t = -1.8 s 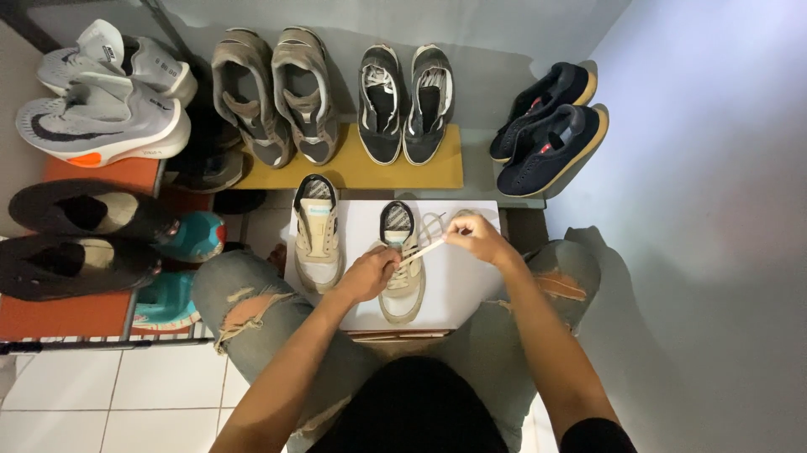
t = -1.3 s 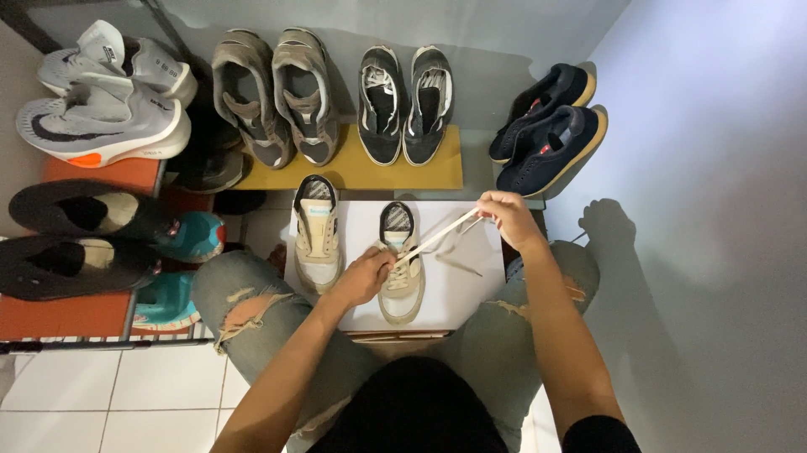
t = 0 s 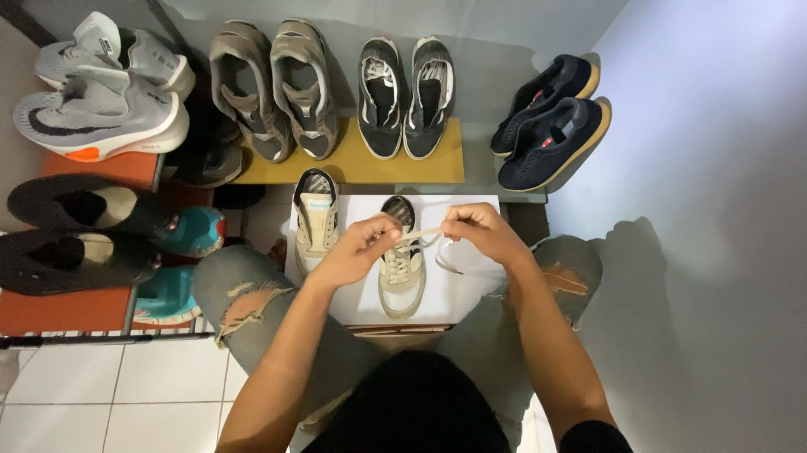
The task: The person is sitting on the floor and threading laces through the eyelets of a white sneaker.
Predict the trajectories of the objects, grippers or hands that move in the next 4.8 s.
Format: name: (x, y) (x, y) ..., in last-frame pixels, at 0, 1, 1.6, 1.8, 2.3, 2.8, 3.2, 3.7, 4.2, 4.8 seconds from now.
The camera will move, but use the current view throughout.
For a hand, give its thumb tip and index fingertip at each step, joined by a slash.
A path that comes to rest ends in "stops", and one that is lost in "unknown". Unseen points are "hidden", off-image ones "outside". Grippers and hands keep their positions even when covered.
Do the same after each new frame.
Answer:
cream shoelace: (422, 235) (404, 246) (405, 244) (405, 243) (415, 243) (429, 253) (434, 251) (442, 254) stops
left hand: (397, 234)/(397, 246) (316, 262)/(316, 276) (306, 261)/(303, 274) (304, 262)/(302, 274) (350, 239)/(355, 252) (472, 209)/(473, 209) (529, 228)/(531, 227) (533, 235)/(534, 233) (533, 245)/(538, 239) (531, 257)/(533, 238)
right hand: (440, 223)/(449, 238) (482, 217)/(483, 228) (497, 220)/(487, 210) (507, 209)/(495, 197) (480, 228)/(478, 226) (429, 257)/(432, 257) (420, 266)/(421, 265) (412, 263)/(415, 265) (411, 259)/(416, 256) (405, 258)/(410, 252)

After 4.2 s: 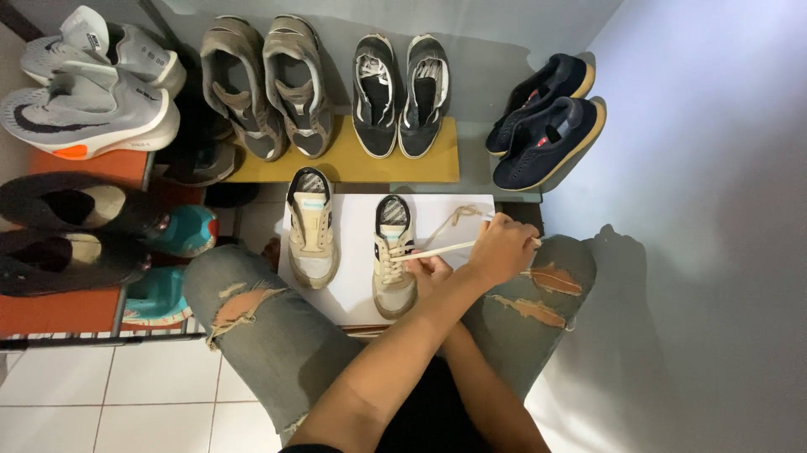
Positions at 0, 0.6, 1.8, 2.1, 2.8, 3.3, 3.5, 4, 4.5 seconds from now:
cream shoelace: (438, 252) (437, 252) (431, 256) (439, 252) (448, 246) (438, 239) (411, 251) (376, 270) (381, 269)
left hand: (529, 244)/(534, 238) (527, 257)/(529, 237) (400, 241)/(394, 235) (425, 261)/(428, 251) (437, 256)/(431, 247) (446, 213)/(450, 221) (393, 216)/(395, 238) (272, 301)/(260, 316) (285, 303)/(282, 295)

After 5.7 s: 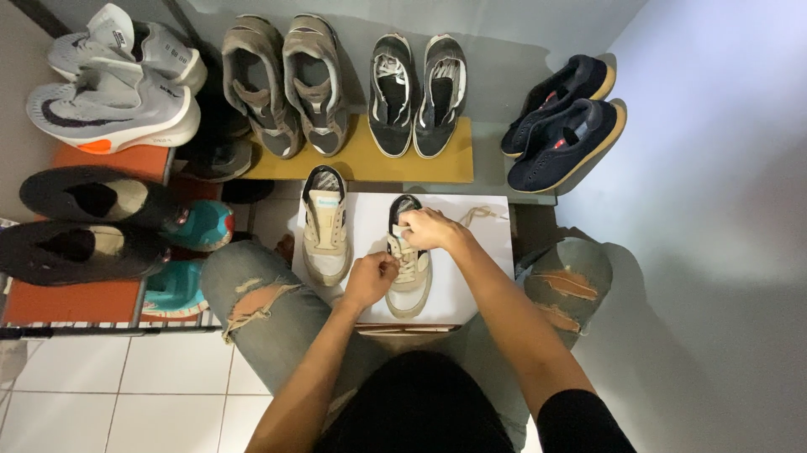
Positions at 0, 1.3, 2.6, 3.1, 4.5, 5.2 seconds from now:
left hand: (395, 267)/(397, 266) (397, 261)/(394, 267) (399, 258)/(396, 266) (399, 258)/(398, 259) (402, 239)/(404, 232) (411, 232)/(413, 229)
right hand: (401, 235)/(404, 235) (403, 236)/(402, 236) (403, 235)/(399, 233) (404, 234)/(400, 234) (412, 233)/(421, 222) (415, 258)/(417, 252)

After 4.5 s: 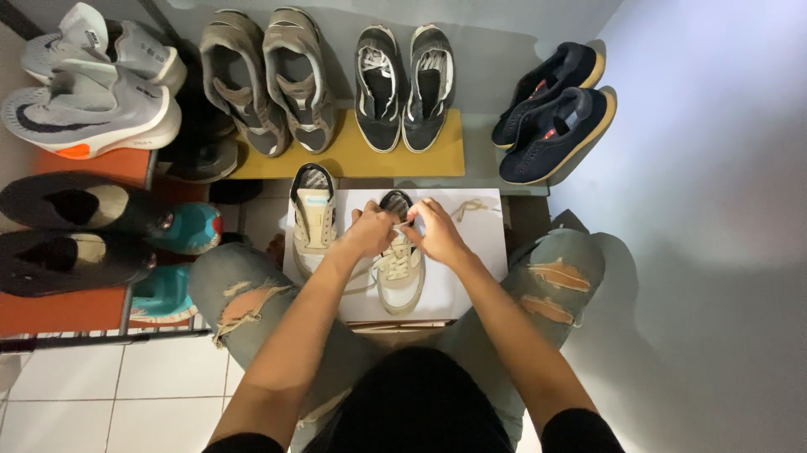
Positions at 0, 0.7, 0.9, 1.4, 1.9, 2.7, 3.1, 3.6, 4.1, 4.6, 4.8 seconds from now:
cream shoelace: (395, 247) (394, 259) (395, 259) (396, 257) (402, 254) (419, 239) (430, 232) (448, 228) (447, 233) (411, 250) (409, 250)
right hand: (402, 230)/(411, 219) (407, 256)/(409, 250) (407, 255)/(405, 250) (405, 255)/(403, 250) (416, 249)/(413, 243) (469, 213)/(467, 214) (504, 197)/(502, 196) (551, 186)/(549, 183) (500, 184)/(501, 181) (411, 251)/(414, 247) (407, 249)/(412, 249)

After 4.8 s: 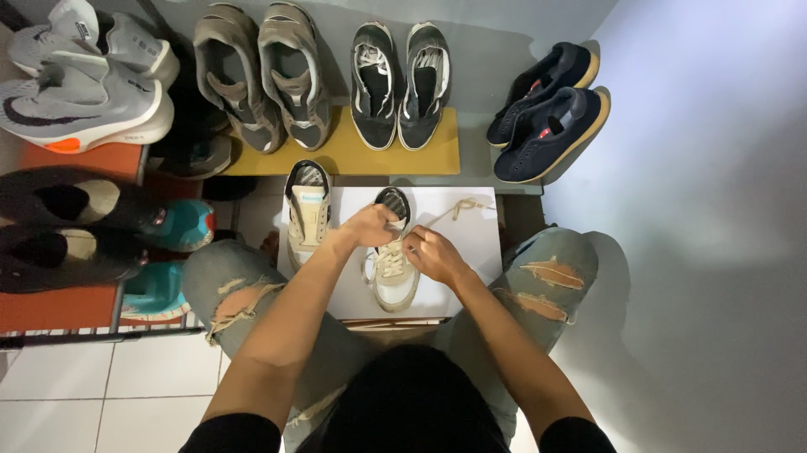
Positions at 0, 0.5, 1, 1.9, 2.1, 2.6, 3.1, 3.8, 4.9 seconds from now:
cream shoelace: (405, 248) (403, 248) (416, 239) (442, 225) (446, 226) (434, 234) (415, 241) (418, 239) (413, 244)
right hand: (402, 247)/(407, 247) (406, 249)/(408, 247) (428, 238)/(434, 236) (501, 195)/(504, 201) (515, 190)/(516, 197) (455, 210)/(460, 207) (406, 252)/(408, 250) (417, 249)/(428, 244) (401, 254)/(404, 248)

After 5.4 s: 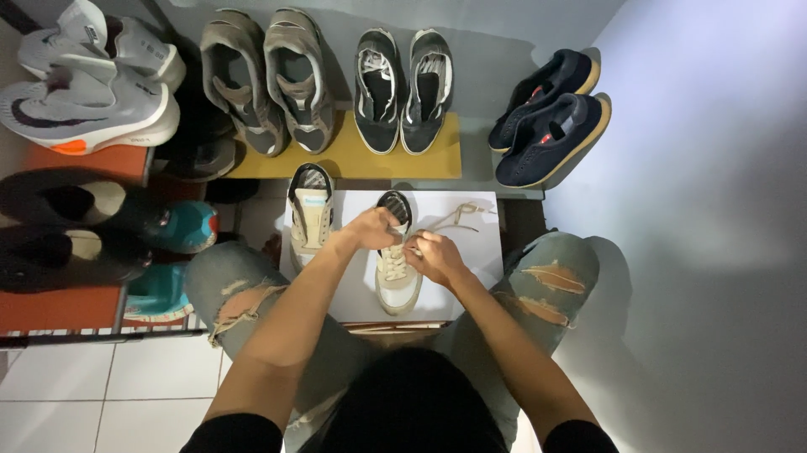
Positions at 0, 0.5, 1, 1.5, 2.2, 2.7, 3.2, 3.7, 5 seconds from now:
left hand: (400, 241)/(398, 235) (402, 241)/(396, 228) (400, 234)/(400, 229) (412, 251)/(411, 242) (394, 257)/(397, 255) (392, 265)/(388, 259) (419, 252)/(406, 255) (392, 247)/(382, 260) (375, 260)/(379, 253)
right hand: (403, 253)/(409, 250) (414, 248)/(415, 246) (424, 249)/(428, 248) (419, 250)/(420, 245) (439, 239)/(442, 244) (450, 242)/(453, 241) (427, 240)/(429, 241) (427, 242)/(431, 249) (427, 231)/(436, 238)

